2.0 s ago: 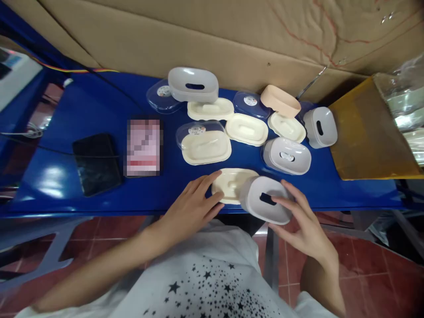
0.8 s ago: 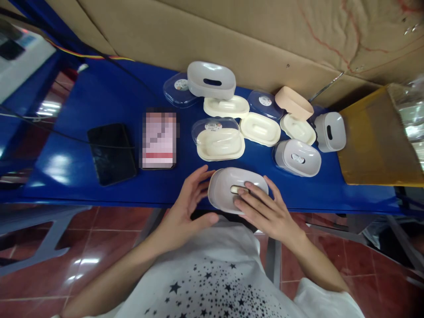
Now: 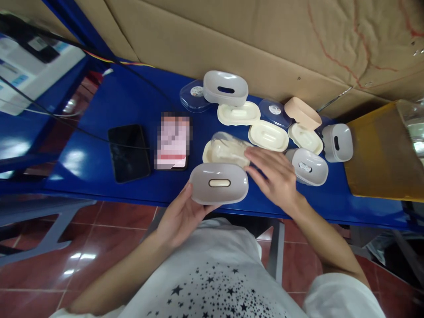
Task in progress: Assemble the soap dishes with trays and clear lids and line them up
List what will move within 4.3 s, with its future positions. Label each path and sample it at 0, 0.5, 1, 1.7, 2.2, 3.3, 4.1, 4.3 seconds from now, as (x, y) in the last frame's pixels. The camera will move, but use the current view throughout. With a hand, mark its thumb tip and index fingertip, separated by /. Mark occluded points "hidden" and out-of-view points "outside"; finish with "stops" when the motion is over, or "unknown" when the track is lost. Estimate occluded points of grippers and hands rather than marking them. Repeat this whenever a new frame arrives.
cream oval tray: (219, 184) (228, 182) (207, 196) (215, 186) (233, 162) stops
grey slotted soap dish: (219, 184) (230, 181) (207, 196) (215, 186) (235, 162) stops
clear lid with sticker: (232, 148) (231, 179) (207, 195) (216, 185) (235, 160) stops
cream oval tray: (224, 154) (224, 154) (224, 155) (259, 166) (275, 177) (271, 197) (326, 176) (316, 161)
grey slotted soap dish: (309, 167) (309, 167) (309, 167) (309, 167) (312, 165) (275, 198) (331, 176) (321, 160)
left hand: (193, 180)/(205, 169) (203, 177)/(217, 166) (186, 203)/(188, 175) (198, 184)/(198, 166) (217, 161)/(214, 142) (242, 221)/(256, 210) (271, 212)/(285, 200) (272, 210)/(283, 201)
right hand: (248, 169)/(237, 151) (244, 205)/(229, 199) (242, 188)/(231, 173) (267, 187)/(261, 180) (306, 181)/(308, 169) (273, 216)/(270, 202) (315, 193)/(326, 180) (312, 182)/(315, 167)

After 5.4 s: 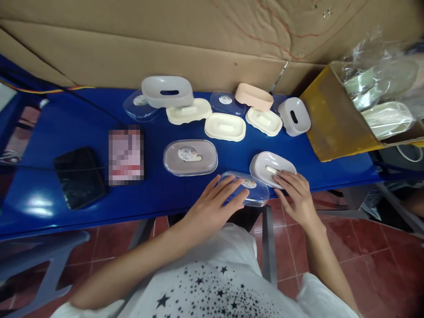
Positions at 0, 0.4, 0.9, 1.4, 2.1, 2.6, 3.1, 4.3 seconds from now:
cream oval tray: (191, 158) (191, 158) (191, 158) (191, 158) (191, 158) (191, 158) (191, 158) (199, 146)
grey slotted soap dish: (190, 157) (190, 157) (190, 157) (190, 157) (190, 157) (190, 157) (190, 157) (184, 140)
clear lid with sticker: (190, 155) (190, 155) (190, 155) (190, 155) (190, 155) (190, 155) (190, 155) (184, 139)
cream oval tray: (272, 170) (265, 176) (264, 176) (247, 183) (243, 155) stops
grey slotted soap dish: (273, 169) (266, 178) (264, 176) (248, 182) (237, 154) stops
clear lid with sticker: (244, 188) (265, 172) (265, 174) (249, 181) (238, 153) stops
cream oval tray: (225, 126) (225, 126) (225, 126) (225, 126) (225, 126) (200, 113) (154, 118) (130, 105)
grey slotted soap dish: (167, 92) (167, 92) (167, 92) (167, 92) (167, 92) (167, 92) (163, 91) (123, 102)
left hand: (236, 206)/(245, 194) (259, 183)/(268, 176) (255, 189)/(267, 171) (243, 200)/(245, 179) (189, 180)/(192, 159) (181, 137)/(190, 120) (130, 102)/(146, 100) (68, 82)/(91, 70)
right hand: (277, 190)/(273, 177) (276, 195)/(308, 168) (268, 195)/(282, 177) (256, 201)/(261, 176) (233, 141)/(230, 133) (221, 138)/(214, 134) (182, 105)/(172, 96) (204, 178)/(186, 161)

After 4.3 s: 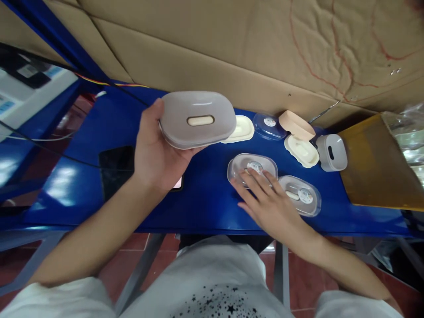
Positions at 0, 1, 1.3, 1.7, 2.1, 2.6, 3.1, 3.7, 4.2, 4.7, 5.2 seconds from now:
cream oval tray: (252, 171) hidden hidden hidden (282, 156) stops
grey slotted soap dish: (252, 170) (289, 150) (284, 154) stops
clear lid with sticker: (252, 168) (289, 149) (284, 153) stops
cream oval tray: (199, 121) (227, 157) (229, 158) (229, 162) (231, 161) (232, 160) (230, 157) (230, 159) (259, 123) (259, 119) (262, 124)
grey slotted soap dish: (197, 118) (226, 156) (229, 157) (230, 160) (230, 161) (232, 159) (229, 156) (227, 158) (257, 119) (256, 116) (262, 122)
clear lid with sticker: (269, 126) (269, 126) (269, 126) (268, 124) (266, 122) (255, 128) (228, 153) (227, 156) (257, 116) (256, 113) (263, 118)
cream oval tray: (238, 129) (238, 129) (238, 129) (238, 129) (238, 129) (238, 129) (238, 129) (238, 129) (238, 129) (238, 129) (213, 142)
left hand: (164, 97)/(185, 89) (212, 137)/(223, 139) (214, 138)/(224, 141) (214, 143)/(225, 146) (216, 144)/(227, 146) (216, 143)/(228, 144) (208, 139)/(225, 139) (208, 141)/(223, 142) (224, 146)/(230, 142) (229, 160)/(233, 156) (199, 130)/(219, 138)
right hand: (244, 202)/(233, 182) (263, 150)/(260, 140) (261, 147)/(260, 128) (250, 133)/(240, 120) (263, 138)/(258, 113) (255, 149)/(243, 110) (231, 177)/(215, 146) (228, 182)/(218, 142) (251, 143)/(251, 106) (257, 133)/(252, 106) (227, 155)/(223, 152)

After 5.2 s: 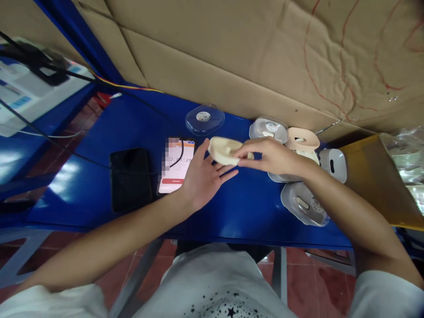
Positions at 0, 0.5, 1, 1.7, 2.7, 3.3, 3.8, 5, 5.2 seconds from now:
cream oval tray: (227, 151) (233, 165) (240, 178) (240, 180) (244, 187) (212, 139) (237, 159) (250, 172) (246, 164)
peach slotted soap dish: (303, 139) (303, 139) (303, 139) (303, 139) (303, 139) (303, 139) (302, 139) (252, 172) (247, 164)
clear lid with sticker: (205, 118) (214, 126) (241, 138) (243, 178) (246, 185) (244, 180) (251, 182) stops
left hand: (213, 138)/(229, 146) (217, 145)/(234, 151) (220, 149)/(236, 156) (231, 148)/(251, 159) (243, 157)/(258, 172) (184, 112)/(215, 114) (228, 149)/(235, 140) (243, 160)/(251, 155) (235, 150)/(244, 147)
right hand: (238, 163)/(233, 160) (222, 140)/(209, 114) (248, 160)/(243, 126) (250, 205)/(250, 172) (243, 207)/(243, 186) (238, 196)/(242, 169) (303, 147)/(299, 141) (258, 194)/(242, 181) (255, 192)/(251, 175)

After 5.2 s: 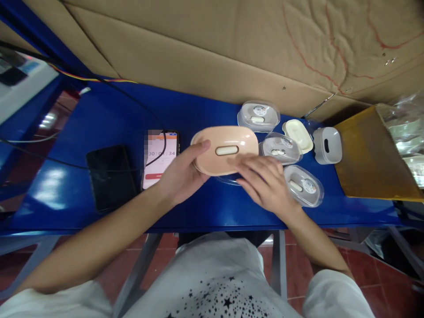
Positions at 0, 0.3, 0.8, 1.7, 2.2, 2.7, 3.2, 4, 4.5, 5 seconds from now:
cream oval tray: (278, 152) (278, 152) (278, 152) (278, 152) (278, 152) (267, 160) (242, 162) (223, 147) (216, 140) hidden
grey slotted soap dish: (279, 149) (279, 149) (279, 149) (279, 149) (279, 149) (266, 160) (242, 161) (222, 145) (217, 138) (215, 138)
clear lid with sticker: (279, 148) (279, 148) (279, 148) (279, 148) (279, 148) (266, 158) (242, 159) (222, 143) (217, 136) (215, 136)
cream oval tray: (296, 186) (296, 186) (296, 186) (296, 186) (296, 186) (296, 186) (296, 186) (296, 186) (296, 186) (282, 182)
grey slotted soap dish: (302, 186) (302, 186) (302, 186) (302, 186) (302, 186) (302, 186) (302, 186) (302, 186) (302, 186) (283, 181)
clear lid with sticker: (303, 185) (303, 185) (303, 185) (303, 185) (303, 185) (303, 185) (303, 185) (303, 185) (303, 185) (284, 180)
cream oval tray: (226, 151) (199, 131) (229, 167) (221, 135) (217, 115) stops
peach slotted soap dish: (225, 150) (198, 129) (229, 166) (218, 132) (216, 112) stops
clear lid with sticker: (230, 178) (232, 167) (231, 164) (218, 130) (216, 109) stops
left hand: (212, 136)/(225, 133) (183, 112)/(190, 110) (214, 134)/(234, 151) (194, 134)/(214, 138) (219, 155)/(229, 157) (242, 178)/(239, 163) (236, 178)/(235, 145) (223, 164)/(219, 127) (216, 157)/(211, 126) (238, 174)/(247, 159)
right hand: (242, 180)/(232, 162) (232, 185)/(231, 157) (232, 187)/(234, 153) (216, 153)/(218, 120) (271, 148)/(268, 121) (263, 169)/(260, 143) (243, 180)/(235, 153) (222, 166)/(212, 139) (257, 166)/(247, 138) (280, 198)/(287, 164)

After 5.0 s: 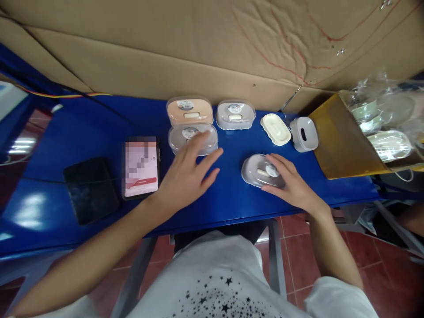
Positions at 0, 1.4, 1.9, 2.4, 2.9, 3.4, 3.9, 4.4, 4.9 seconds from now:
cream oval tray: (263, 173) (239, 141) stops
grey slotted soap dish: (263, 171) (239, 140) stops
clear lid with sticker: (264, 170) (240, 138) stops
cream oval tray: (276, 129) (271, 135) (236, 186) (223, 181) (224, 173) (224, 172) (227, 181) stops
grey slotted soap dish: (304, 134) (304, 134) (304, 132) (235, 165) (225, 173) (223, 171) (227, 181) stops
clear lid with sticker: hidden (291, 123) (291, 123) (291, 123) (291, 123) (292, 137) (228, 177) (226, 181) (227, 181)
left hand: (217, 170)/(224, 155) (247, 190)/(252, 175) (227, 166)/(238, 172) (211, 155)/(233, 163) (207, 154)/(222, 159) (203, 151)/(218, 155) (210, 158)/(228, 166) (210, 158)/(229, 167) (205, 157)/(230, 166)
right hand: (263, 188)/(266, 155) (269, 147)/(275, 138) (285, 144)/(290, 131) (251, 185)/(245, 168) (232, 202)/(223, 187) (278, 140)/(291, 130) (231, 209)/(221, 183) (226, 201)/(218, 195) (227, 203)/(220, 195)

